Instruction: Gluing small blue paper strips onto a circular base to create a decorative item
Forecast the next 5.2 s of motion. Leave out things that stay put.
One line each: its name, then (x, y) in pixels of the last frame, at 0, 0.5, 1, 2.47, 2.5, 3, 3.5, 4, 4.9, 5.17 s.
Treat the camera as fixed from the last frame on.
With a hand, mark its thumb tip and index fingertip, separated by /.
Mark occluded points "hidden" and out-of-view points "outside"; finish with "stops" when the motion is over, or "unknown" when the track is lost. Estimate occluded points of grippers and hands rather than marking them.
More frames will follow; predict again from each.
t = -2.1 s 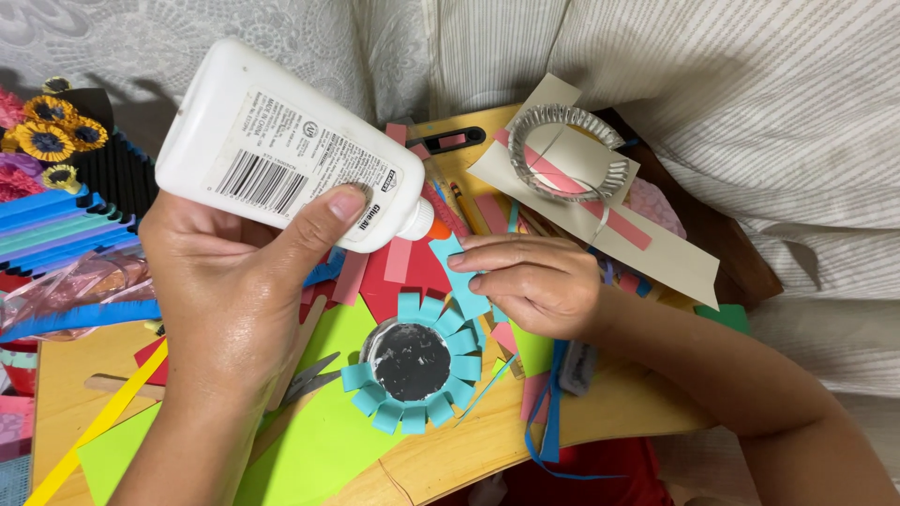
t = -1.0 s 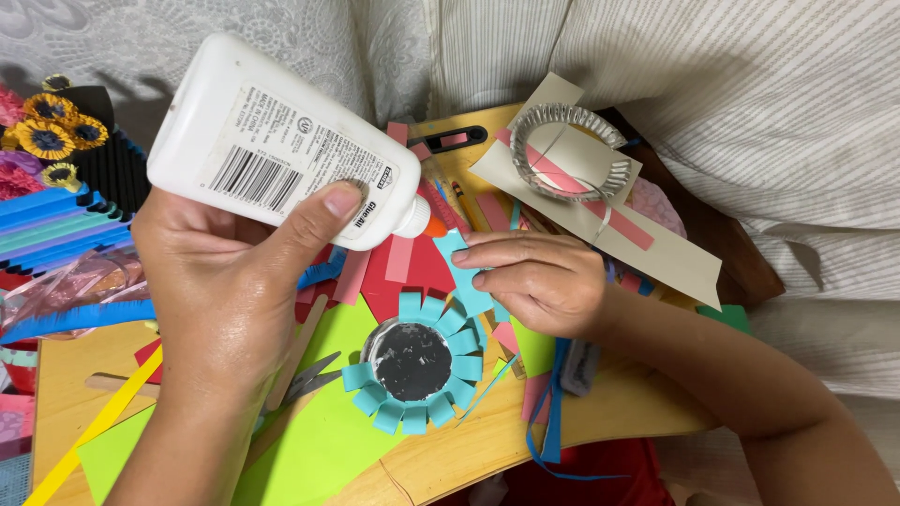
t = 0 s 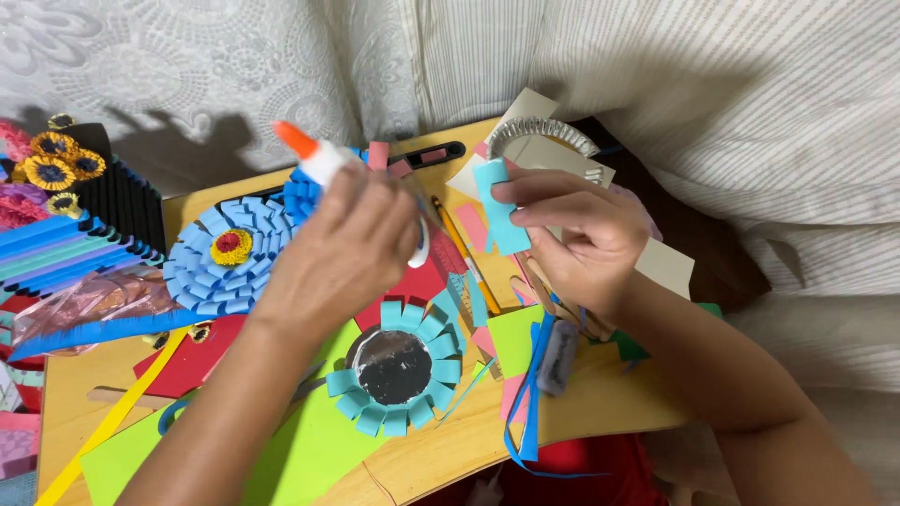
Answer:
white glue bottle with orange nozzle: (345, 180) (402, 212) (398, 221) stops
small turquoise paper strip: (501, 207) (494, 217) (464, 253) (415, 318) (415, 316) (409, 325) stops
left hand: (397, 209)/(404, 191) (376, 228)/(414, 227) (400, 301)/(404, 301) (407, 340)/(410, 336) (407, 339)/(409, 337) (405, 338)/(405, 341) (405, 338)/(403, 347) (412, 345)/(409, 356) (408, 334)/(411, 336) (408, 333)/(413, 336)
right hand: (519, 209)/(515, 222) (503, 227)/(505, 232) (497, 271)/(487, 248) (436, 318)/(428, 302) (435, 320)/(427, 303) (430, 327)/(423, 313) (428, 330)/(419, 315) stops

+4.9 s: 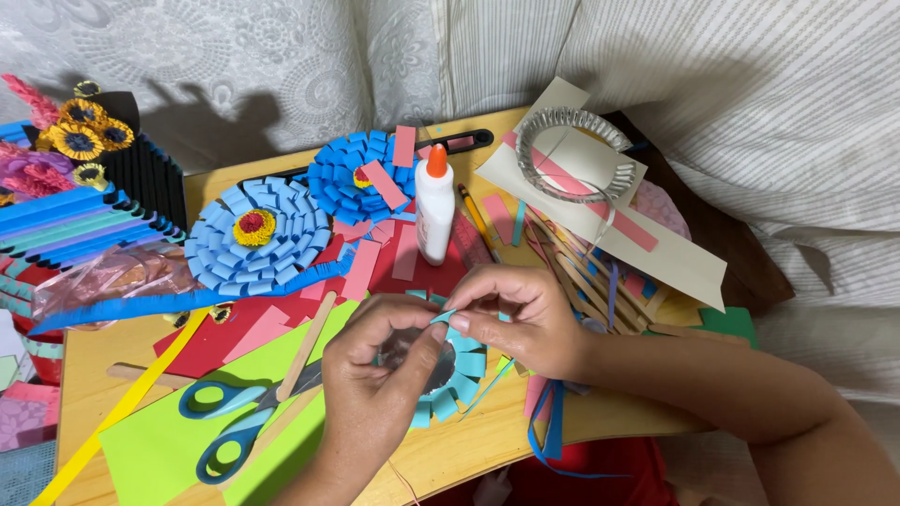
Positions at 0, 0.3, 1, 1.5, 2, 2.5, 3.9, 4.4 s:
left hand: (441, 325)/(444, 328) (441, 324)/(446, 327) (436, 325)/(434, 328) (438, 328)/(435, 330) (439, 327)/(437, 330) (435, 322)/(436, 327) (464, 343)/(435, 321) (434, 322)/(435, 329)
right hand: (452, 321)/(448, 313) (453, 320)/(449, 314) (452, 319)/(449, 313) (454, 322)/(450, 316) (457, 323)/(454, 318) (453, 319)/(452, 310) (458, 303)/(454, 298) (450, 317)/(450, 315)

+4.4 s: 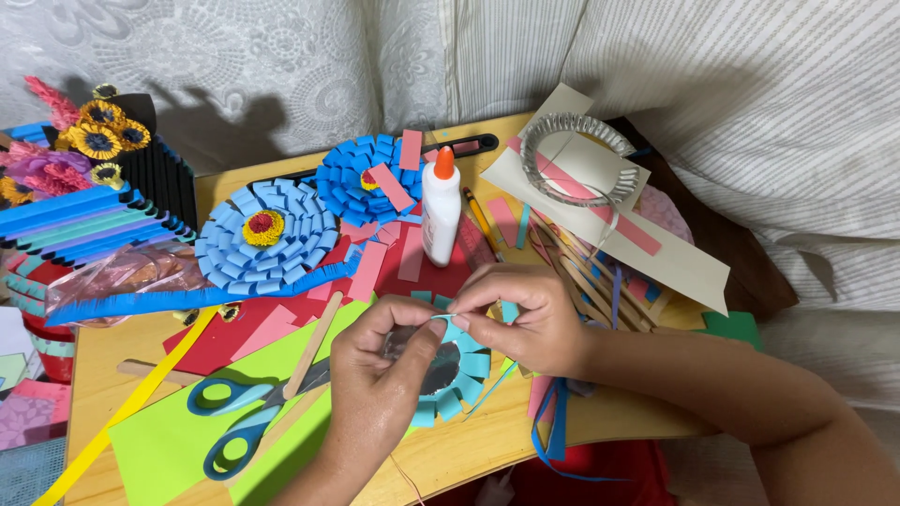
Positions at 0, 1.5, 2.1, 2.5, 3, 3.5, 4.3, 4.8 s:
small turquoise paper strip: (446, 319) (453, 311) (449, 312) (449, 309) (448, 312) (446, 316) (445, 321) (425, 307)
left hand: (439, 323)/(440, 329) (459, 335)/(441, 314) (439, 317)/(442, 320) (434, 326)/(435, 298) (435, 331)/(437, 306) (423, 326)/(441, 303) (435, 328)/(438, 330) (364, 317)/(369, 320)
right hand: (455, 318)/(455, 315) (459, 304)/(455, 298) (457, 315)/(451, 304) (462, 312)/(456, 299) (462, 310)/(456, 293) (458, 322)/(450, 319) (454, 317)/(451, 314) (438, 333)/(427, 312)

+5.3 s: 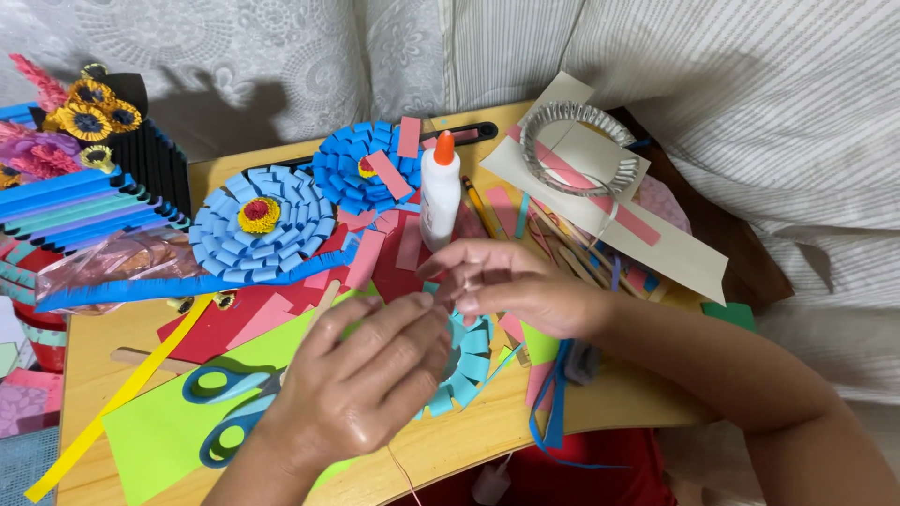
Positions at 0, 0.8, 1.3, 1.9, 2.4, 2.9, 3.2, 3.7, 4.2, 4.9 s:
small turquoise paper strip: (453, 308) (458, 315) (449, 301) (439, 316) (405, 330) (397, 316) (400, 311) (409, 312) (409, 309) (411, 303)
round foil base with turquoise paper loops: (447, 354) (447, 354) (447, 354) (447, 354) (423, 373) (418, 366) stops
left hand: (450, 342)/(432, 359) (436, 335)/(452, 301) (363, 415)/(349, 280) (403, 318)/(403, 266) (394, 323)/(380, 246) (379, 314)/(370, 251) (376, 376)/(369, 269) (349, 354)/(358, 242) (377, 380)/(371, 241) (408, 310)/(397, 236)
right hand: (460, 307)/(425, 270) (466, 330)/(429, 287) (455, 306)/(427, 270) (447, 321)/(420, 273) (415, 328)/(374, 258) (406, 319)/(367, 267) (411, 316)/(376, 266) (419, 315)/(387, 275) (417, 313)/(388, 278) (419, 311)/(390, 262)

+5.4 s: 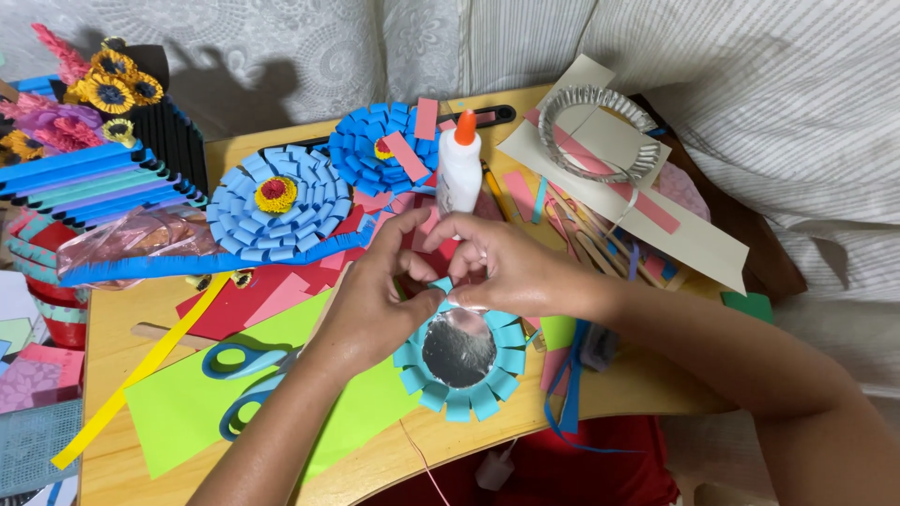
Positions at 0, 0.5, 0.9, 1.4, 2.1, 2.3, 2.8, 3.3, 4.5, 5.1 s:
left hand: (436, 298)/(427, 214) (430, 307)/(431, 215) (411, 288)/(416, 220) (431, 337)/(405, 222) (430, 344)/(411, 224) (429, 344)/(412, 228) (425, 345)/(418, 309) (433, 330)/(427, 336) (426, 349)/(418, 297) (422, 332)/(397, 310)
right hand: (455, 299)/(424, 249) (452, 301)/(421, 247) (451, 301)/(418, 250) (450, 300)/(419, 254) (449, 301)/(416, 257) (448, 301)/(416, 258) (446, 303)/(418, 264) (453, 302)/(417, 266) (444, 306)/(420, 259) (478, 360)/(431, 272)

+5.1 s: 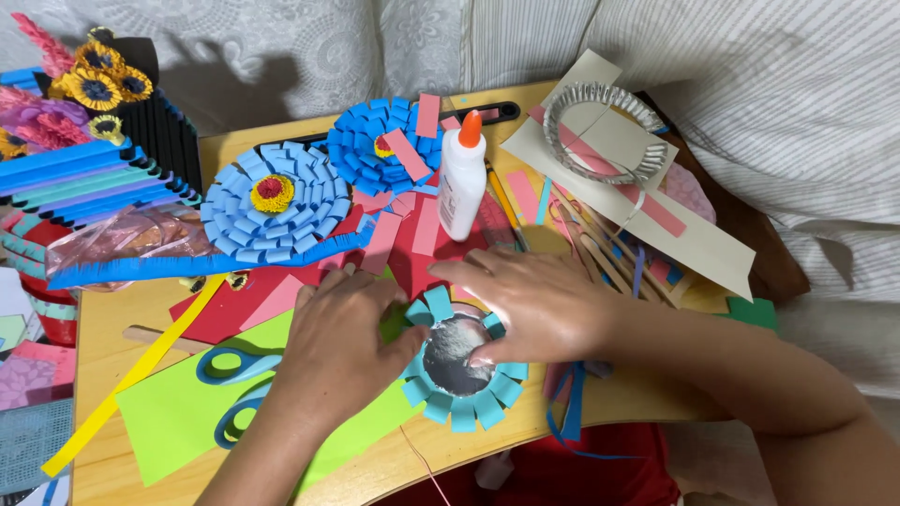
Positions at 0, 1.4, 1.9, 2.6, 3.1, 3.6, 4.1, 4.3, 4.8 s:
small turquoise paper strip: (439, 304) (431, 288) (428, 289) (424, 287) (426, 297) stops
round foil base with turquoise paper loops: (458, 356) (460, 323) stops
left hand: (425, 334)/(400, 311) (436, 316)/(439, 294) (446, 299)/(446, 300) (437, 296)/(435, 303) (454, 302)/(432, 312) (439, 306)/(433, 309) (436, 306)/(430, 308) (436, 307)/(431, 309) (447, 304)/(435, 313)
right hand: (482, 363)/(434, 273) (454, 300)/(447, 224) (452, 294)/(454, 223) (459, 294)/(451, 225) (467, 298)/(453, 254) (472, 306)/(459, 280) (473, 307)/(453, 285) (474, 306)/(455, 287) (464, 300)/(453, 266)

